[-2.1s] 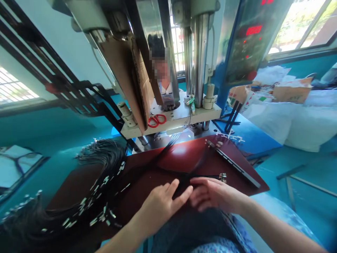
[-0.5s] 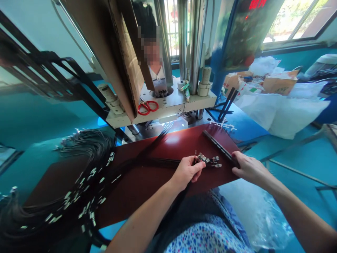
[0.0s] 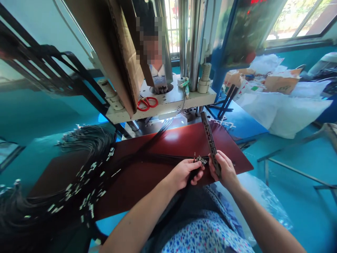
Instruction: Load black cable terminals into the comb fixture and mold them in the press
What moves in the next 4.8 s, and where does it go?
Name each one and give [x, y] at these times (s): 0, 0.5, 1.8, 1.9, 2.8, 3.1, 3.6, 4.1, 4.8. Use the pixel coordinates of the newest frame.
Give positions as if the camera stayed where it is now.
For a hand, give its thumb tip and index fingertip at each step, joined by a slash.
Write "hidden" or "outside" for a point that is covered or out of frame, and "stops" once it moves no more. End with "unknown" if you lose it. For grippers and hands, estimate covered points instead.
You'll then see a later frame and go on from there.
dark metal comb fixture bar: [211, 143] [208, 144] [206, 144] [205, 144] [203, 143] [203, 144] [198, 146] stops
black cable bunch with metal terminals: [187, 184] [192, 185] [182, 182] [183, 183] [185, 184] [185, 183] [183, 184] [176, 184] [180, 186]
left hand: [205, 162]/[203, 168] [210, 168]/[208, 168] [203, 154]/[199, 156] [204, 156]/[199, 156] [204, 153]/[203, 159] [204, 153]/[199, 158] [203, 154]/[199, 157] [192, 147]/[191, 150] [197, 147]/[195, 152]
right hand: [214, 154]/[211, 157] [210, 156]/[209, 159] [212, 153]/[207, 151] [212, 154]/[207, 148] [210, 155]/[205, 147] [211, 154]/[206, 147] [206, 156]/[202, 147] stops

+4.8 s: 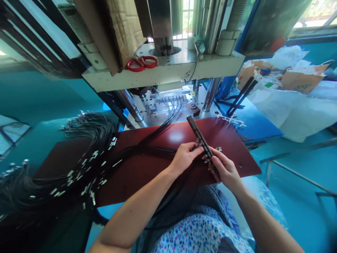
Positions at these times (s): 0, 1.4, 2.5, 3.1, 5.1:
dark metal comb fixture bar: [202, 145] [201, 150] [201, 150] [199, 151] [200, 153]
black cable bunch with metal terminals: [182, 184] [177, 186] [175, 185] [173, 184] [169, 156]
black cable bunch with molded plugs: [149, 138] [149, 138] [149, 138] [149, 138] [171, 125]
left hand: [203, 145]/[201, 150] [194, 144]/[189, 147] [185, 140]/[183, 147] [185, 139]/[184, 147] [179, 112]/[187, 116]
right hand: [213, 156]/[207, 147] [210, 157]/[204, 149] [210, 156]/[204, 149] [205, 155]/[201, 150] unknown

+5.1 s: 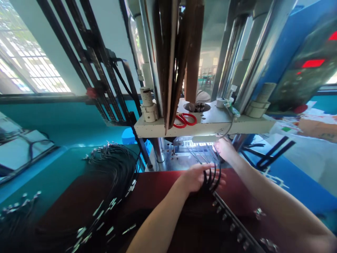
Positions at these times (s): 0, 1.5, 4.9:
dark metal comb fixture bar: [237, 223] [237, 223] [225, 175]
dark metal comb fixture bar: hidden [272, 223] [253, 197]
black cable bunch with metal terminals: [203, 228] hidden outside
black cable bunch with molded plugs: [206, 184] outside hidden
left hand: [212, 166]/[219, 170] outside outside

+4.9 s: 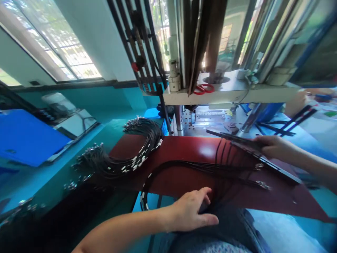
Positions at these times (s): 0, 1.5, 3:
black cable bunch with metal terminals: [224, 179] [217, 142] [217, 142]
left hand: [220, 224]/[213, 193] [219, 129]/[215, 134] [218, 122]/[220, 116]
right hand: [262, 148]/[250, 146] [218, 119]/[216, 117] [223, 125]/[219, 123]

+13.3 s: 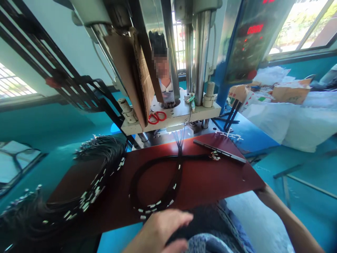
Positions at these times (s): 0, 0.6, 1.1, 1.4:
dark metal comb fixture bar: [220, 151] [213, 149] [229, 138] [220, 143]
right hand: [248, 184]/[247, 184] [237, 160]/[229, 155] [231, 163]/[224, 151] [221, 166]/[217, 149]

